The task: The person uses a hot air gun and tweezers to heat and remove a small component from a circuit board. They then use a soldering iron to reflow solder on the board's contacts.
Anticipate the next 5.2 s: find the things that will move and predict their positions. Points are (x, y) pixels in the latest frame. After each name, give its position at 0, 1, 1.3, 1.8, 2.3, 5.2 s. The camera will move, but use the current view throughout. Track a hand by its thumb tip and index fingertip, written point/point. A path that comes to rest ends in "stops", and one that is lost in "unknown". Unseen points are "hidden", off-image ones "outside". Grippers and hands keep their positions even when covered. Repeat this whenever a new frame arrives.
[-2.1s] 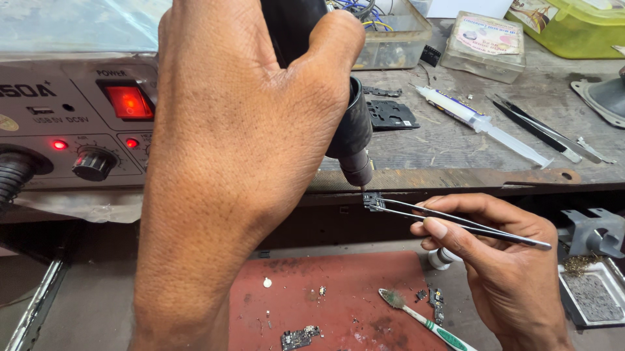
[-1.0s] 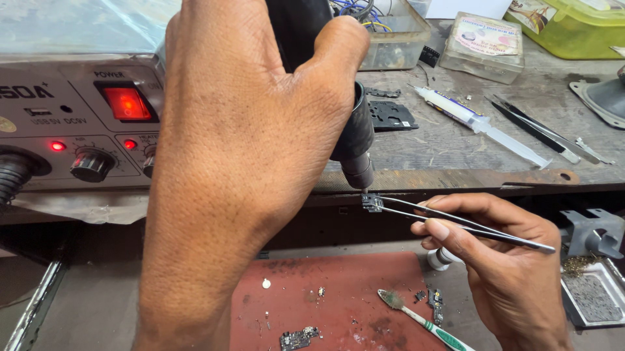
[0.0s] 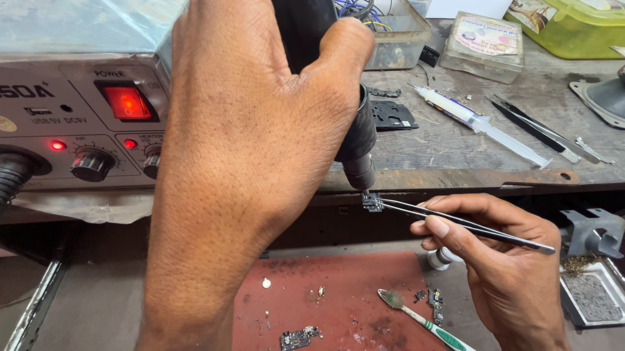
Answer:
left hand: (344, 28)/(297, 23) (356, 22)/(304, 12) (354, 27)/(304, 32) (360, 22)/(305, 4) (351, 32)/(301, 22) (353, 24)/(303, 5)

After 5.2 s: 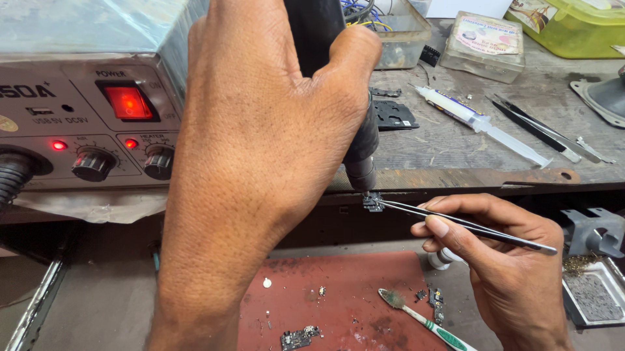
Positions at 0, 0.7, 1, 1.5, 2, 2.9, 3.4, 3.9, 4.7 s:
black hot air gun handpiece: (316, 45) (306, 44) (306, 45) (301, 43) (313, 45) (315, 44) (307, 43) stops
long metal tweezers: (467, 226) (465, 228) (464, 229) (465, 228) (464, 228) (465, 227) (465, 227) (454, 228) (464, 226)
left hand: (357, 26)/(307, 6) (343, 27)/(303, 40) (342, 27)/(301, 42) (338, 27)/(294, 41) (348, 33)/(299, 7) (356, 21)/(303, 3) (346, 27)/(299, 30) (344, 27)/(304, 48) (347, 29)/(302, 30)

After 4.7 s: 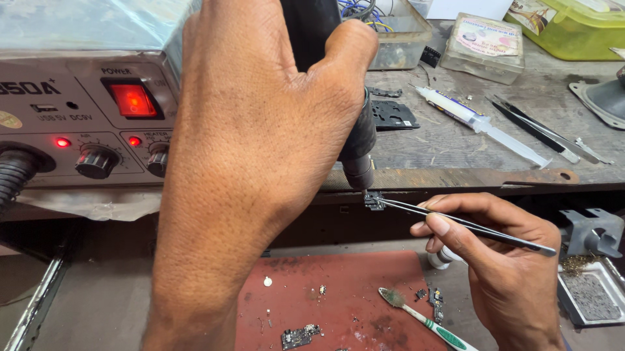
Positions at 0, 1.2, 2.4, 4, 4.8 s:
black hot air gun handpiece: (313, 42) (325, 45) (339, 51) stops
left hand: (352, 25)/(306, 26) (363, 29)/(315, 15) (373, 35)/(326, 31) (369, 31)/(325, 17) (369, 31)/(326, 18)

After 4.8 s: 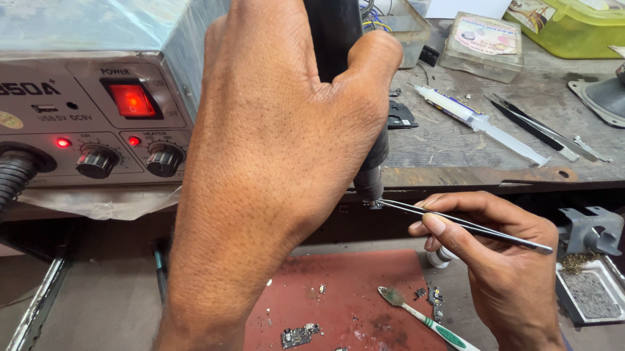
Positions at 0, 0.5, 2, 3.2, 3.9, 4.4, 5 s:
black hot air gun handpiece: (337, 51) (334, 51) (319, 43) (178, 248) (34, 345) outside outside
long metal tweezers: (465, 225) (465, 225) (468, 223) (509, 239) (517, 268) (510, 269) (512, 235)
left hand: (367, 34)/(324, 21) (366, 38)/(323, 22) (362, 25)/(299, 32) (103, 180)/(190, 195) outside outside unknown
right hand: (434, 222)/(431, 202) (435, 222)/(432, 204) (442, 221)/(438, 201) (478, 228)/(470, 214) (484, 236)/(451, 223) (441, 248)/(438, 225) (447, 224)/(437, 147)

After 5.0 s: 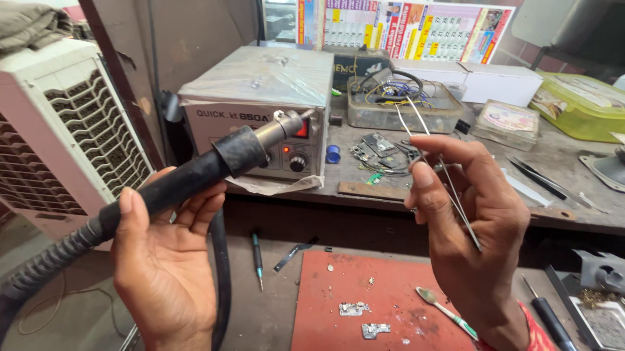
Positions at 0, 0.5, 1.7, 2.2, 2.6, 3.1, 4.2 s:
black hot air gun handpiece: (203, 172) (156, 132) (157, 96) (154, 95) (154, 95) (161, 93) (169, 90)
long metal tweezers: (444, 177) (348, 133) (305, 116) stops
left hand: (125, 197)/(172, 171) (93, 166)/(115, 144) (112, 123)/(131, 117) (110, 121)/(131, 115) (110, 122)/(131, 118) (132, 119)/(137, 121) (153, 113)/(153, 123)
right hand: (419, 171)/(417, 145) (314, 142)/(315, 117) (290, 125)/(287, 110) (297, 125)/(292, 112) stops

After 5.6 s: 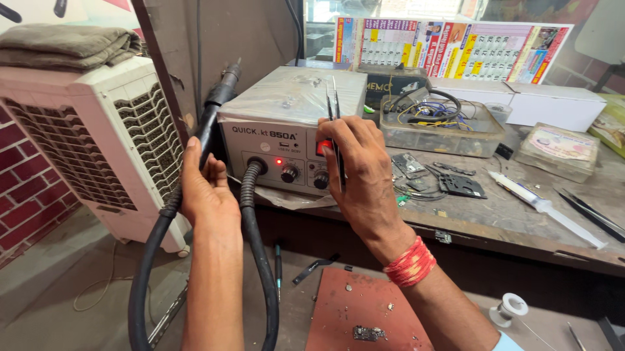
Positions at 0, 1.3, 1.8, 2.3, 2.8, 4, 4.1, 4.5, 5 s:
left hand: (190, 140)/(195, 150) (215, 162)/(197, 129) (210, 156)/(196, 130) (207, 155)/(191, 133) (211, 159)/(193, 131) stops

